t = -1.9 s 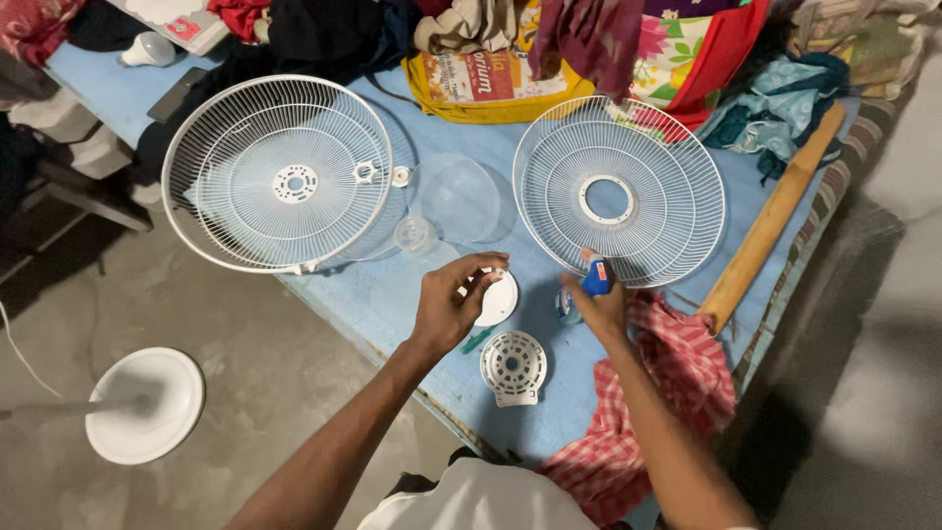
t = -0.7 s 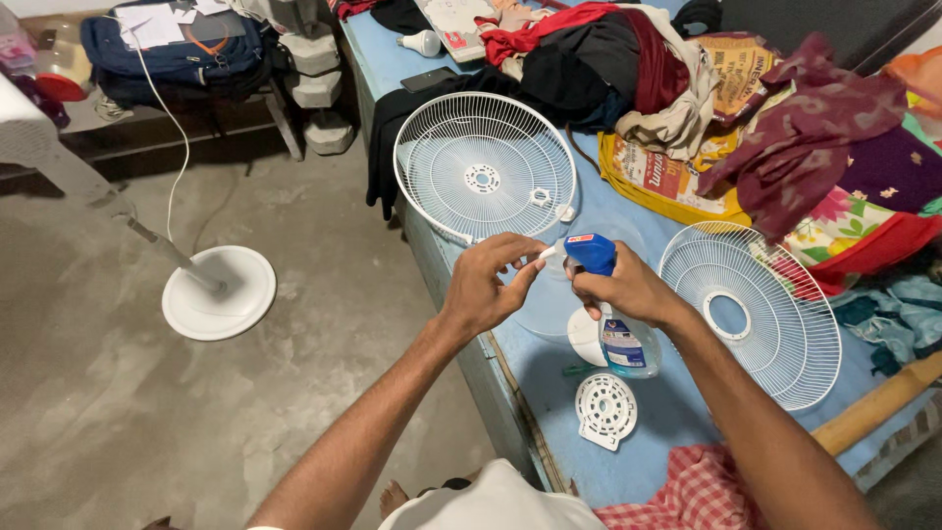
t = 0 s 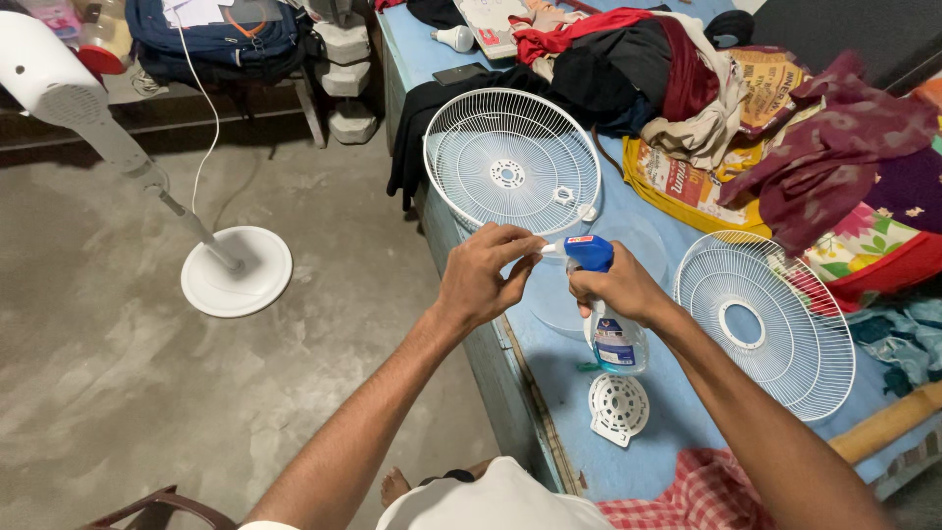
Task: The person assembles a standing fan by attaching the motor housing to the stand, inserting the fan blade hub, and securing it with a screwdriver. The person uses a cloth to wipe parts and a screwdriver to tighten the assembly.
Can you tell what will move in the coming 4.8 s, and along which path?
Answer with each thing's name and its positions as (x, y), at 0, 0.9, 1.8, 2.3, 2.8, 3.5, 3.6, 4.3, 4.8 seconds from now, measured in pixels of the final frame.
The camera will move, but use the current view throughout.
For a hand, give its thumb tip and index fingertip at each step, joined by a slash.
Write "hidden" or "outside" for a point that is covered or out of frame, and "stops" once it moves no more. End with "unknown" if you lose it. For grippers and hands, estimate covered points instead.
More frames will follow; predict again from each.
small white plastic knob: (548, 249) (532, 231) (604, 300) (615, 316) (617, 328) (610, 321) (610, 321) (482, 288) (450, 276)
spray bottle with blue trigger head: (606, 312) (648, 315) (718, 411) (721, 419) stops
red checkered cloth: (704, 501) (704, 501) (704, 501) (696, 517) (694, 518) (706, 520) (698, 508) (492, 322) (449, 318)
left hand: (534, 256)/(542, 245) (533, 241)/(544, 233) (605, 307)/(607, 311) (617, 325)/(615, 328) (614, 337)/(615, 340) (599, 314)/(611, 326) (596, 317)/(609, 328) (462, 294)/(485, 288) (444, 276)/(453, 272)
right hand: (575, 282)/(581, 288) (659, 291)/(635, 245) (713, 421)/(745, 393) (759, 490)/(762, 507) (784, 490)/(794, 506) (765, 469)/(778, 490) (751, 433)/(760, 474) (538, 247)/(533, 246) (466, 255)/(461, 250)

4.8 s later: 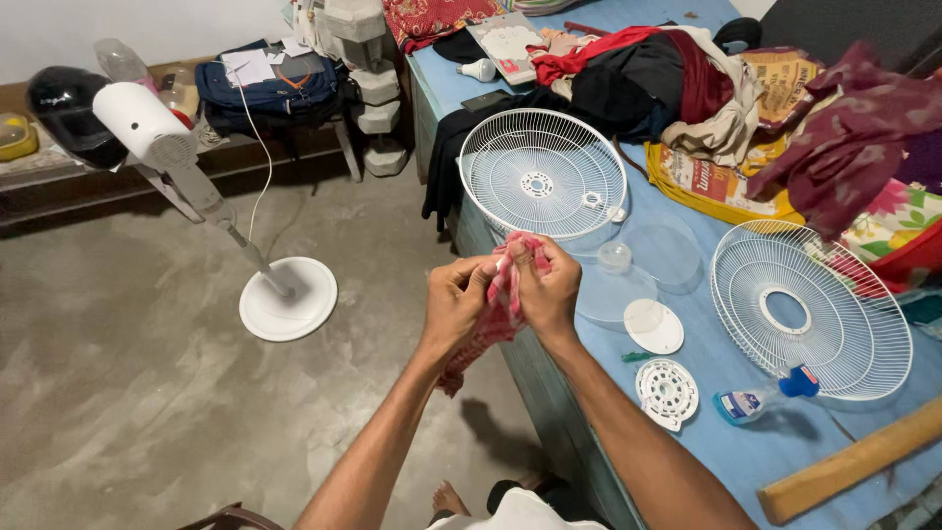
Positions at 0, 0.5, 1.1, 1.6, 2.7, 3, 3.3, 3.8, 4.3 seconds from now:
small white plastic knob: (499, 264) (549, 284) (591, 305) (596, 318) (576, 285) (575, 280) (581, 279) (565, 282) (558, 282)
red checkered cloth: (500, 302) (545, 335) (710, 504) (705, 508) (654, 472) stops
green-handled screwdriver: (634, 356) (634, 356) (634, 356) (634, 356) (634, 356) (647, 339) (672, 279) (630, 273) (600, 285)
left hand: (494, 262)/(501, 261) (543, 284)/(552, 282) (582, 303)/(594, 308) (587, 314)/(596, 323) (569, 280)/(581, 289) (571, 270)/(581, 284) (579, 267)/(588, 284) (562, 269)/(572, 282) (548, 271)/(555, 279)
right hand: (514, 240)/(507, 239) (571, 275)/(566, 263) (838, 472)/(826, 507) (651, 473)/(676, 485) (627, 362)/(627, 349) (646, 341)/(653, 330) (703, 271)/(703, 257) (651, 269)/(657, 253) (608, 297)/(622, 283)

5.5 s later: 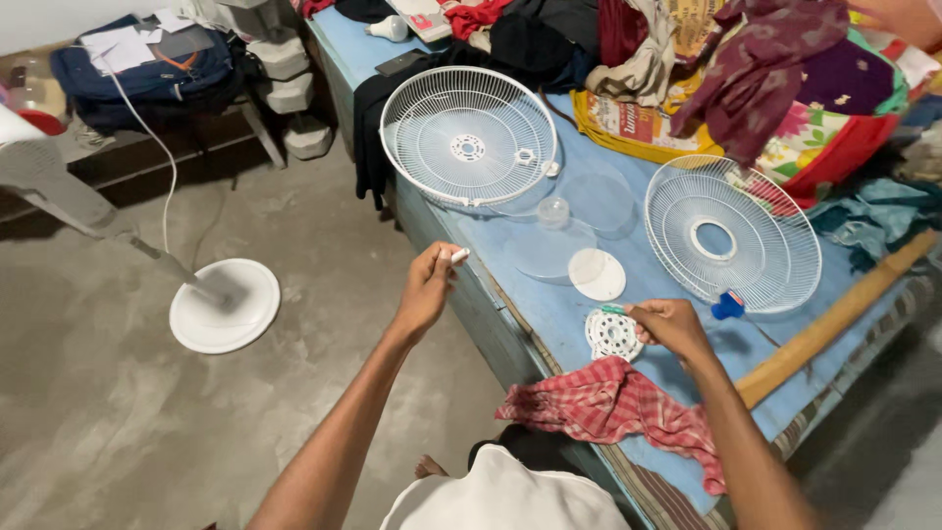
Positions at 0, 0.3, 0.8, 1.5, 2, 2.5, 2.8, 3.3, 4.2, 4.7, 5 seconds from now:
small white plastic knob: (459, 256) (497, 268) (534, 275) (512, 254) (493, 236) (498, 234) (501, 233) (541, 265) (550, 274) (339, 183) (197, 121)
red checkered cloth: (611, 406) (611, 406) (625, 404) (519, 344) (482, 304) (490, 287) (530, 290) (508, 308) (634, 406) stops
green-handled screwdriver: (614, 309) (671, 382) (703, 373) (703, 373) (703, 373) (703, 373) (703, 373) (703, 373) hidden hidden hidden
left hand: (448, 248)/(464, 259) (485, 263)/(500, 271) (517, 269)/(536, 274) (513, 258)/(518, 267) (501, 235)/(506, 231) (499, 226)/(508, 225) (483, 226)/(496, 225) (533, 253)/(541, 255) (546, 270)/(552, 258) (312, 266)/(298, 245) (126, 306)/(109, 292)
right hand: (631, 306)/(630, 314) (686, 382)/(686, 392) (690, 401)/(692, 392) (527, 261)/(522, 248) (515, 236)/(507, 232) (527, 233)/(514, 240) (592, 240)/(573, 246) (562, 263)/(540, 250) (603, 321)/(605, 288) (378, 184)/(362, 172) (203, 113)/(196, 87)

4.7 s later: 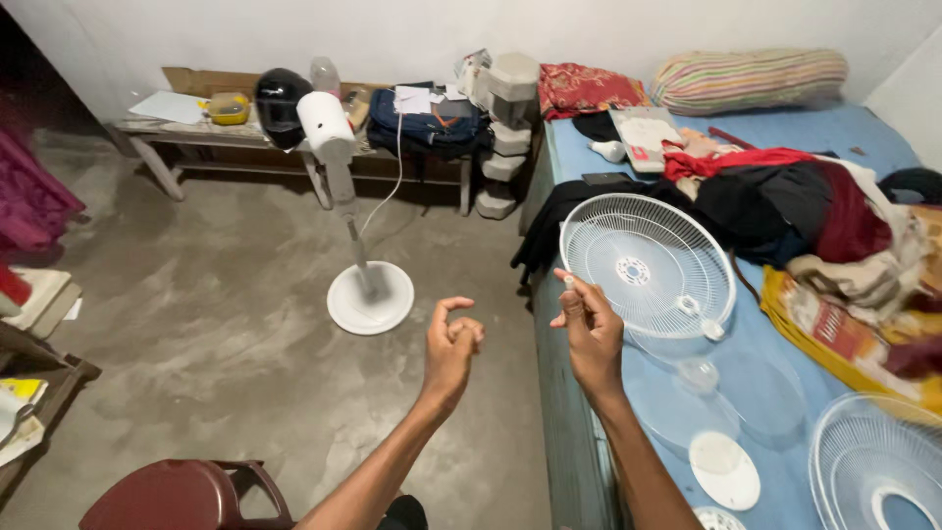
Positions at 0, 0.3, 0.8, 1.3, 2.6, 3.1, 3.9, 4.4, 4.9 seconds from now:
small white plastic knob: (534, 277) (460, 186) (382, 133) (345, 137) hidden hidden (349, 136) (350, 141) hidden
white standing fan body with motor housing: (325, 127) (325, 127) (325, 127) (336, 136) (347, 136) (353, 142) stops
left hand: (472, 327)/(471, 304) (336, 282)/(334, 267) (297, 180)/(290, 169) (321, 168)/(350, 127) (335, 166)/(362, 131) (337, 171)/(367, 133) stops
right hand: (565, 294)/(556, 276) (468, 183)/(474, 164) (388, 133)/(393, 124) (349, 138)/(354, 132) (349, 144)/(350, 140) (351, 147)/(357, 141) (345, 139)/(354, 131) (347, 145)/(353, 137) (349, 145)/(360, 152)

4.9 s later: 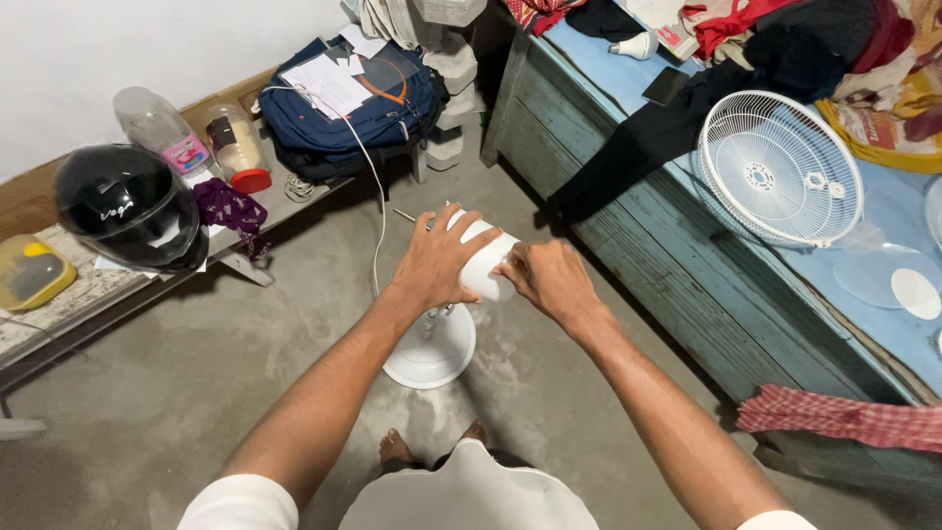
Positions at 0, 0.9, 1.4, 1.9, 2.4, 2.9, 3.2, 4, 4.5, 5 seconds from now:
right hand: (499, 269)/(516, 268) (504, 273)/(512, 257) (506, 273)/(502, 260) (505, 276)/(503, 253) (509, 269)/(517, 254) (515, 274)/(504, 259) (508, 267)/(513, 255) (508, 271)/(502, 254) (501, 273)/(504, 251) (500, 268)/(513, 253)

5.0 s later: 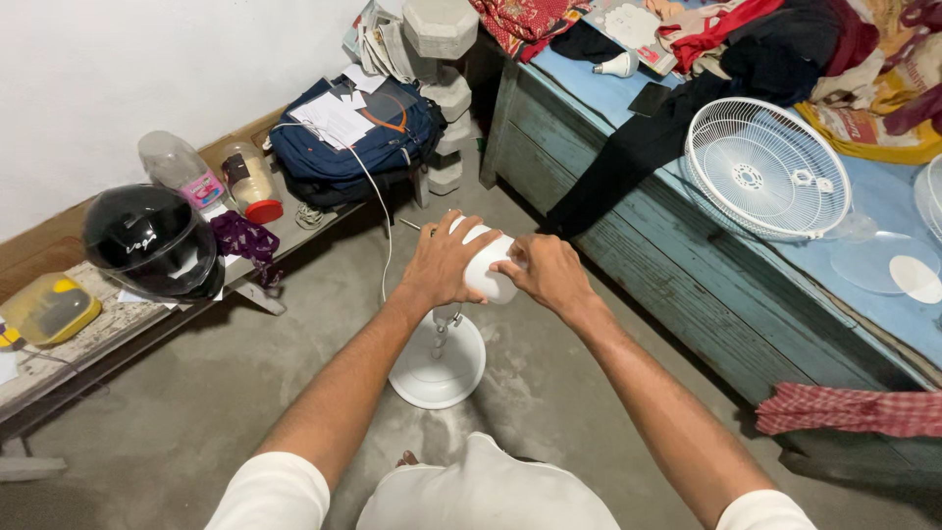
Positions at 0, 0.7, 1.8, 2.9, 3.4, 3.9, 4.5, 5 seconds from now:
small white plastic knob: (497, 268) hidden hidden (512, 263) (511, 266) (516, 265) (522, 275) (526, 283)
white standing fan body with motor housing: (480, 262) (480, 260) (483, 261) (486, 258) (486, 263) (490, 264) (490, 267) (496, 272)
left hand: (481, 307)/(499, 233) (481, 307)/(500, 234) (482, 307)/(501, 234) (484, 306)/(503, 232) (484, 308)/(503, 232) (489, 310)/(508, 235) (417, 223)/(414, 231) (422, 220)/(420, 247)
right hand: (499, 272)/(511, 257) (509, 273)/(501, 258) (505, 271)/(515, 262) (509, 285)/(514, 254) (510, 266)/(520, 261) (515, 255)/(525, 254) (526, 287)/(527, 267) (557, 261)/(529, 275)

